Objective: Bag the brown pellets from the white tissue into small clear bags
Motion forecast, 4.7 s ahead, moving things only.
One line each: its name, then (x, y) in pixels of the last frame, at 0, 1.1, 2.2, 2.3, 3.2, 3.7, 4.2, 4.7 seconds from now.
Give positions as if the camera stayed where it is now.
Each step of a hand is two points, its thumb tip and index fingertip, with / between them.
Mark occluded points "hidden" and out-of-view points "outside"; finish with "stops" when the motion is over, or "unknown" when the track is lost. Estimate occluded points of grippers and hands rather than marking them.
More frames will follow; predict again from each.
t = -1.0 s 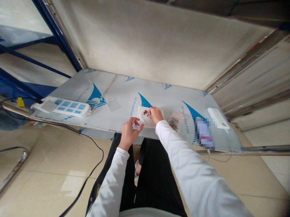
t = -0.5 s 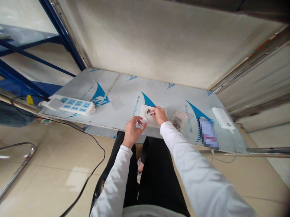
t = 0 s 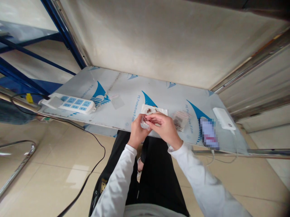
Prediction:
small clear zip bag: (145, 124) (139, 121) (136, 121) (136, 122) (142, 123) (141, 121) (137, 120) (141, 118)
left hand: (152, 124)/(148, 119) (147, 120)/(142, 118) (143, 119)/(139, 117) (143, 119)/(139, 117) (149, 123)/(147, 113) (136, 113)/(138, 115) (130, 112)/(133, 114) (139, 114)/(142, 114)
right hand: (149, 121)/(147, 117) (158, 113)/(156, 112) (154, 106)/(152, 106) (154, 107)/(152, 106) (147, 119)/(146, 121) (158, 105)/(156, 103) (155, 106)/(153, 108) (147, 109)/(147, 104)

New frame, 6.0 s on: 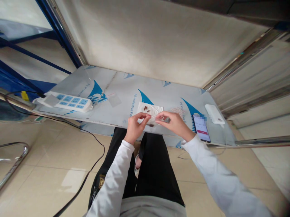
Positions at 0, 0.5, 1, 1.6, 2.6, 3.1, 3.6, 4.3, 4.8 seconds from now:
small clear zip bag: (152, 121) (153, 125) (149, 122) (150, 125) (149, 127) (149, 127) (149, 126) (175, 117) (175, 118)
left hand: (151, 117)/(150, 118) (152, 118)/(152, 119) (150, 117)/(150, 119) (152, 120)/(151, 120) (149, 120)/(148, 123) (148, 120)/(148, 121) (151, 121)/(151, 122) (129, 106)/(131, 108) (115, 101)/(109, 98)
right hand: (156, 121)/(155, 119) (157, 122)/(157, 120) (155, 117)/(153, 117) (157, 120)/(155, 120) (153, 122)/(151, 121) (155, 121)/(152, 122) (153, 121)/(151, 122) (177, 109)/(180, 110) (182, 116)/(184, 113)

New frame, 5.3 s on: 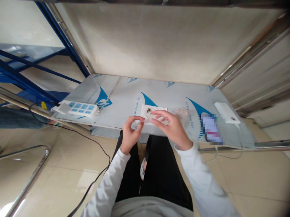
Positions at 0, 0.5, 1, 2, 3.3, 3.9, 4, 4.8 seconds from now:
small clear zip bag: (144, 124) (150, 143) (150, 139) (138, 140) (136, 133) (129, 133) (128, 133) (135, 134)
left hand: (141, 121)/(142, 120) (147, 135)/(146, 132) (149, 139)/(149, 141) (150, 142)/(143, 135) (146, 135)/(141, 129) (142, 133)/(136, 127) (142, 132)/(135, 126) (146, 137)/(141, 124)
right hand: (154, 120)/(152, 115) (152, 138)/(150, 138) (157, 139)/(153, 139) (154, 114)/(151, 112) (147, 110)/(148, 109) (148, 110)/(146, 109) (145, 110)/(144, 108) (146, 134)/(142, 139)

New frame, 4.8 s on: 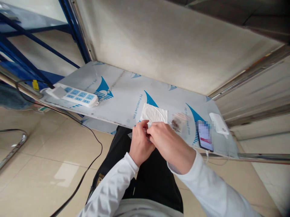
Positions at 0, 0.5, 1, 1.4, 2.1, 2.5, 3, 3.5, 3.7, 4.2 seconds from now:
small clear zip bag: (147, 133) (145, 134) (149, 138) (158, 137) (154, 134) (155, 135) (155, 136) (157, 138) (157, 139) (156, 142)
left hand: (150, 136)/(148, 122) (154, 137)/(146, 123) (158, 142)/(147, 119) (150, 127)/(149, 127) (152, 123)/(150, 125) (153, 123)/(151, 127) (152, 127)/(152, 128) (154, 130)/(153, 131) (156, 133)/(156, 133) (159, 137)/(158, 137)
right hand: (153, 134)/(147, 138) (151, 136)/(146, 137) (160, 134)/(159, 136) (172, 128)/(168, 131) (160, 126)/(156, 126) (157, 126)/(155, 127) (161, 130)/(160, 132) (164, 133)/(161, 134) (162, 134)/(160, 134) (159, 139)/(158, 138)

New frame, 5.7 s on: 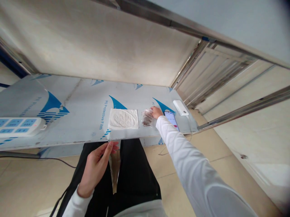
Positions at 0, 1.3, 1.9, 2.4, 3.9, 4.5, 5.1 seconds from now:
stack of filled clear bags: (147, 119) (86, 109) (86, 113) stops
small clear zip bag: hidden hidden hidden (88, 107) (120, 136) (120, 137) (114, 150)
left hand: (114, 145)/(117, 144) (79, 154)/(91, 153) (84, 118)/(79, 109) (91, 108)/(91, 106) (118, 129)/(120, 130) (120, 136)/(121, 135) (116, 142)/(116, 145)
right hand: (147, 113)/(150, 112) (80, 122)/(79, 119) (102, 154)/(98, 150) (107, 156)/(100, 154) (120, 133)/(116, 130) (119, 135)/(119, 131) (116, 146)/(113, 146)

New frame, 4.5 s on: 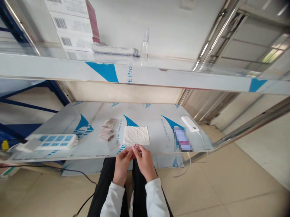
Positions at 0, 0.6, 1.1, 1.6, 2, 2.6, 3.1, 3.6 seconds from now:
small clear zip bag: (134, 151) (130, 161) (130, 155) (133, 153) (132, 152) (133, 150) (137, 147) (137, 134)
left hand: (135, 150)/(135, 149) (132, 154)/(131, 157) (131, 148)/(130, 153) (129, 151)/(128, 154) (129, 150)/(130, 151) (128, 146)/(129, 147) (132, 142)/(132, 144) (119, 137)/(121, 140)
right hand: (134, 148)/(133, 146) (132, 157)/(129, 158) (132, 151)/(129, 149) (138, 149)/(136, 147) (135, 151)/(133, 144) (127, 159)/(129, 140) (132, 153)/(133, 141) (139, 137)/(138, 131)

